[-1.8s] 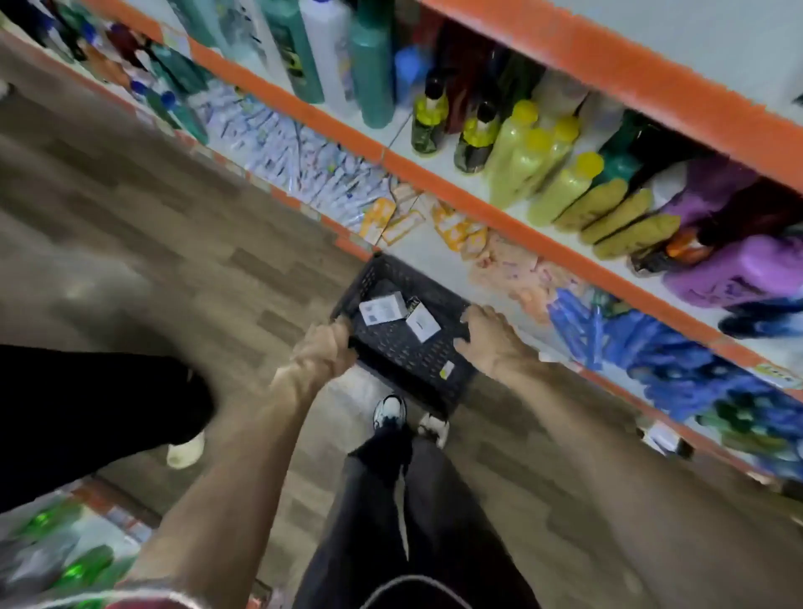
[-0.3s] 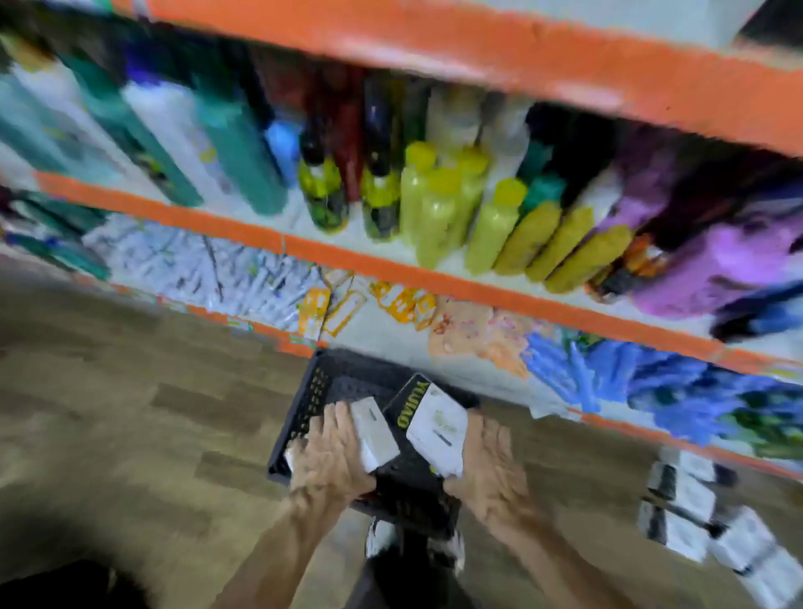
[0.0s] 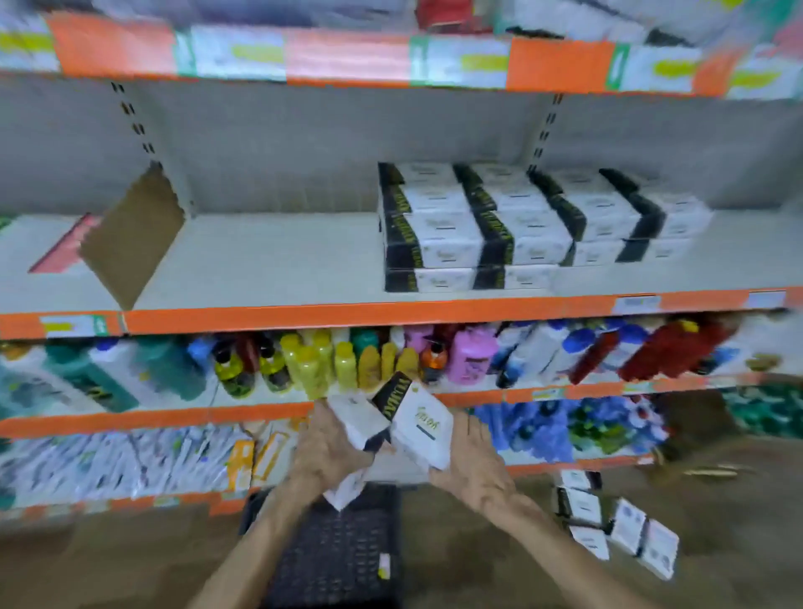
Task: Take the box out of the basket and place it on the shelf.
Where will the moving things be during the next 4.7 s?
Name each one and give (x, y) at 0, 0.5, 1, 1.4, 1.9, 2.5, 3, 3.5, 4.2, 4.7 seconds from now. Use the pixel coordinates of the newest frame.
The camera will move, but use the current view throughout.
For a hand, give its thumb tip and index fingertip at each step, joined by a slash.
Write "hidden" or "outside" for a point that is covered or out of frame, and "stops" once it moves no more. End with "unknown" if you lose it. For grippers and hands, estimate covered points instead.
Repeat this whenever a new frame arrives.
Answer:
white and black tissue box: (356, 424) (562, 373) (646, 313) (652, 267) (644, 244) (607, 267) (598, 268) stops
white and black tissue box: (415, 419) (715, 392) (799, 340) (757, 275) (739, 266) (703, 265) (679, 265) stops
left hand: (377, 450)/(362, 421) (606, 416)/(542, 356) (710, 341)/(633, 289) (699, 278)/(641, 235) (671, 258)/(624, 234) (590, 281)/(575, 279) (578, 292)/(565, 288) (588, 291)/(567, 289) (637, 402)/(623, 392) (697, 487)/(669, 455)
right hand: (428, 469)/(449, 415) (721, 456)/(756, 384) (802, 394)/outside (774, 319)/(793, 267) (769, 295)/(760, 244) (727, 280)/(729, 246) (693, 286)/(710, 247) (696, 287)/(713, 253) (781, 386)/(789, 379) outside

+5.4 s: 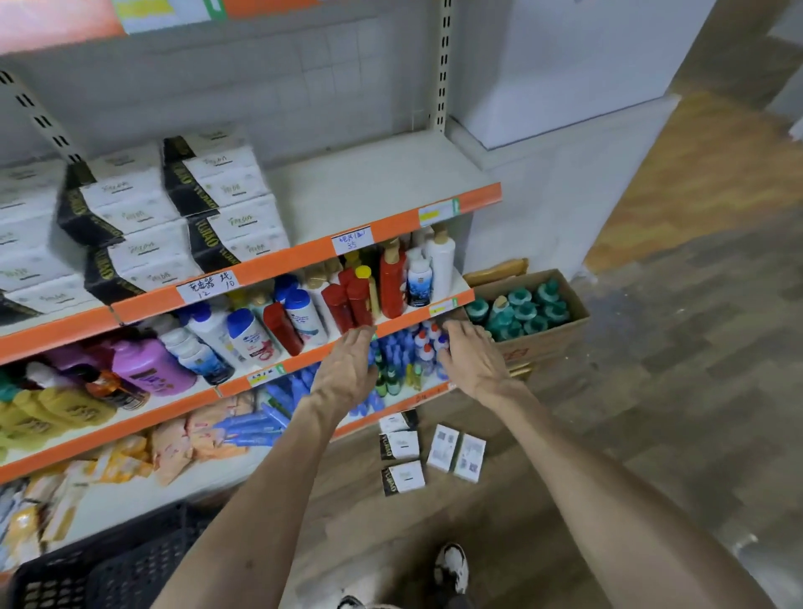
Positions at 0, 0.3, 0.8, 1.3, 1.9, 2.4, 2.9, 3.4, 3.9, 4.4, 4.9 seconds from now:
white and black tissue box: (403, 477) (403, 477) (403, 477) (403, 477) (406, 475) (402, 468) (391, 432) (314, 303) (165, 261) (117, 239) (106, 230)
white and black tissue box: (443, 447) (443, 447) (443, 447) (443, 447) (441, 444) (441, 442) (444, 413) (396, 286) (287, 208) (225, 213) (220, 204)
left hand: (372, 362)/(368, 321) (373, 349)/(371, 312) (391, 438)/(394, 414) (396, 487)/(394, 461) (397, 494)/(392, 466) (394, 486)/(389, 461) (379, 462)/(366, 426) (306, 354)/(268, 295) (159, 317)/(113, 261) (101, 272)/(84, 215) (89, 264)/(70, 212)
right hand: (440, 345)/(446, 327) (433, 332)/(439, 315) (427, 429)/(434, 415) (429, 464)/(436, 446) (423, 455)/(450, 439) (430, 459)/(450, 441) (439, 435)/(460, 408) (409, 308)/(419, 265) (299, 224)/(317, 188) (258, 226)/(250, 187) (259, 236)/(241, 182)

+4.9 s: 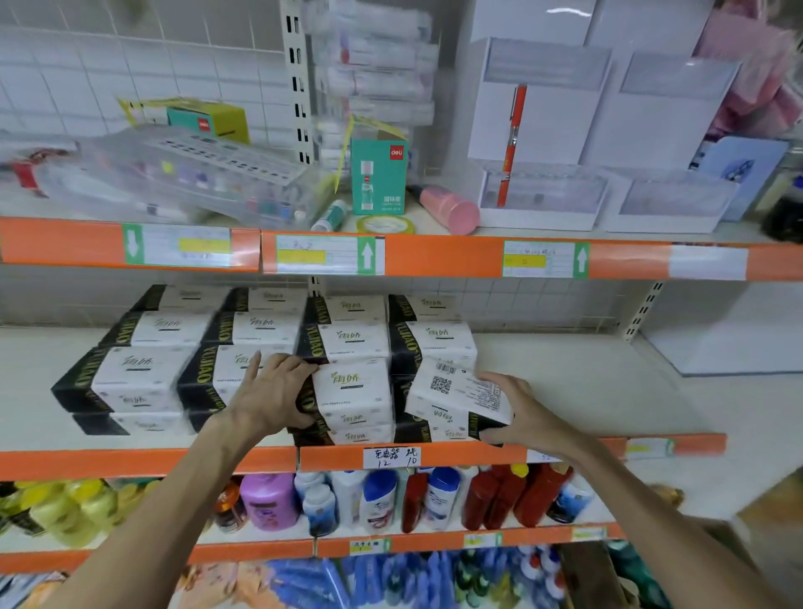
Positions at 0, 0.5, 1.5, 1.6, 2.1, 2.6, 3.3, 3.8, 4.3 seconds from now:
white and black tissue box: (458, 397) (449, 385) (446, 385) (447, 386) (496, 373) (446, 384) (438, 387) stops
left hand: (316, 415)/(317, 358) (315, 416)/(317, 360) (317, 413)/(316, 356) (317, 413)/(315, 357) (316, 413)/(315, 359) (314, 412)/(315, 359) (315, 414)/(316, 361) (379, 408)/(372, 366) (569, 499)/(573, 463)
right hand: (484, 440)/(477, 376) (493, 357)/(483, 394) (477, 379)/(478, 407) (475, 386)/(478, 406) (470, 338)/(476, 317) (446, 364)/(455, 338) (451, 371)/(483, 382) (523, 387)/(540, 392) (624, 491)/(621, 467)

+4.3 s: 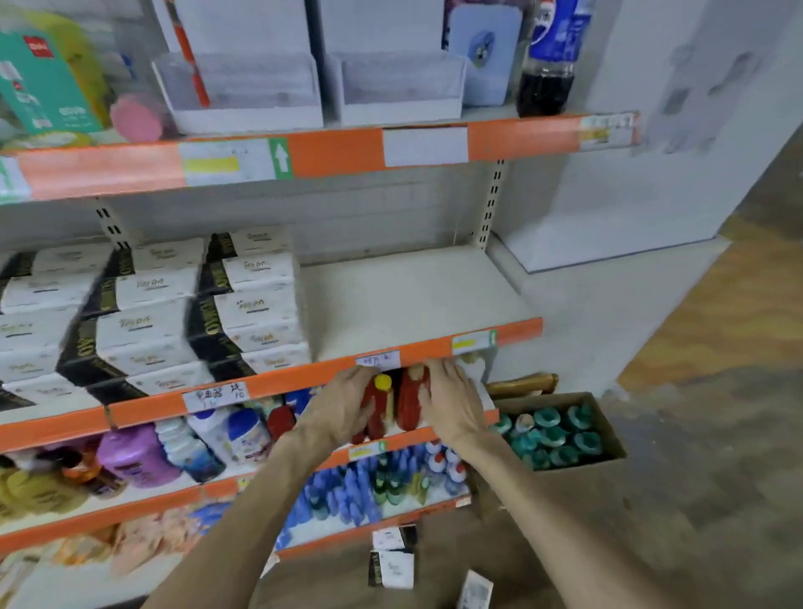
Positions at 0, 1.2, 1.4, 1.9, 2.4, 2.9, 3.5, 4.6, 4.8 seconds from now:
white and black tissue box: (391, 570) (391, 570) (397, 569) (404, 574) (420, 458) (405, 365) (369, 308) (367, 295) (367, 294)
white and black tissue box: (474, 591) (474, 591) (470, 591) (471, 574) (515, 459) (487, 357) (439, 295) (439, 277) (451, 286)
left hand: (369, 399)/(379, 367) (384, 600)/(386, 563) (390, 590)/(387, 553) (400, 597)/(386, 563) (406, 490)/(386, 435) (378, 400)/(364, 343) (331, 322)/(334, 299) (333, 314)/(332, 289) (335, 314)/(332, 288)
right hand: (424, 383)/(427, 363) (449, 606)/(484, 590) outside/(481, 589) (463, 599)/(489, 575) (509, 514)/(536, 462) (489, 402)/(508, 341) (453, 325)/(454, 275) (450, 283)/(454, 280) (474, 287)/(472, 298)

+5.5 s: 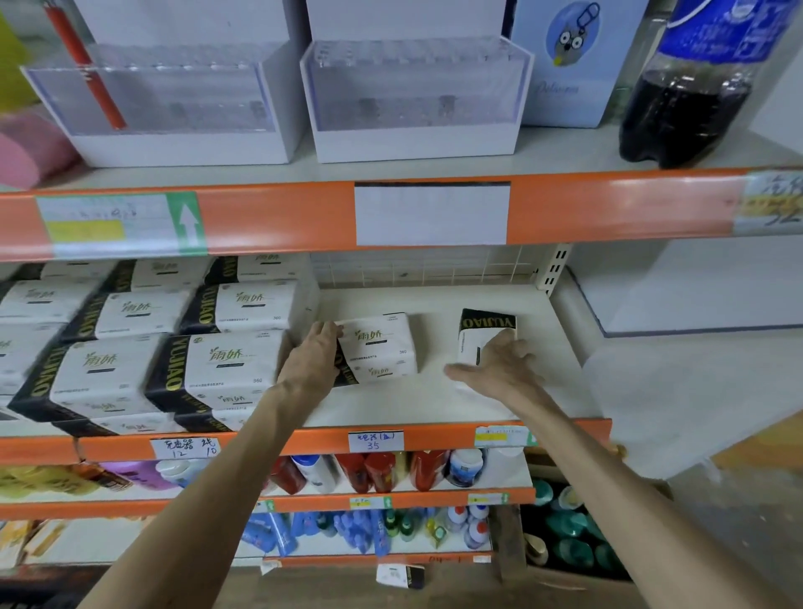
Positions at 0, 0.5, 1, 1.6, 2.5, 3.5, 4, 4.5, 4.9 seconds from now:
white and black tissue box: (373, 348) (363, 312) (361, 292) (359, 306) stops
white and black tissue box: (487, 344) (491, 335) (488, 327) (473, 322) (353, 269) stops
left hand: (331, 367)/(336, 332) (344, 324)/(343, 295) (344, 306)/(343, 279) (336, 406)/(346, 371) (263, 348)/(242, 298) (288, 426)/(274, 363) outside/(273, 550) outside outside/(343, 601)
right hand: (449, 367)/(500, 347) (507, 369)/(515, 318) (505, 356)/(501, 306) (485, 355)/(506, 308) (363, 293)/(372, 247) (334, 400)/(349, 352) (381, 596)/(388, 542) outside/(405, 607) (406, 602)/(408, 569)

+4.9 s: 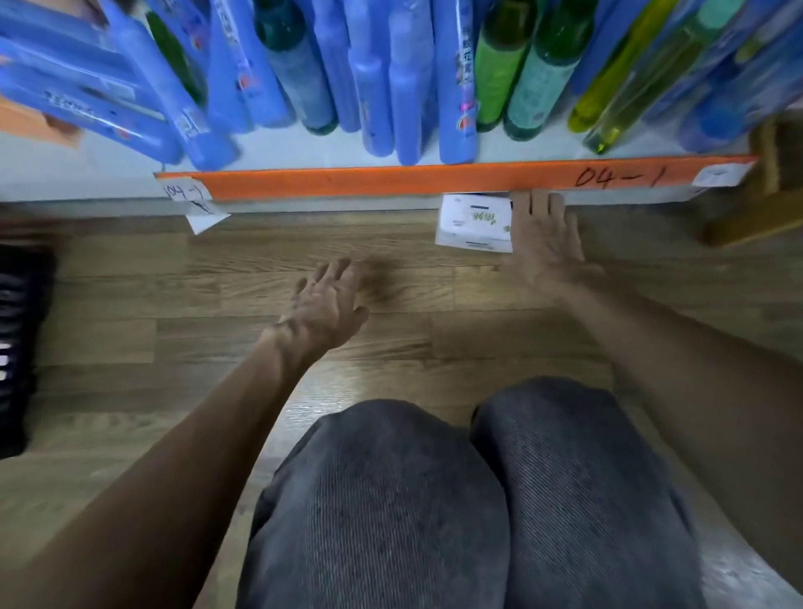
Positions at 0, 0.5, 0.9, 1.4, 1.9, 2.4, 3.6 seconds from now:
white and black tissue box: (483, 222) (514, 244) hidden hidden hidden hidden hidden
left hand: (368, 306)/(366, 258) (339, 313)/(340, 233) unknown
right hand: (509, 265)/(519, 203) (561, 272)/(573, 217) unknown

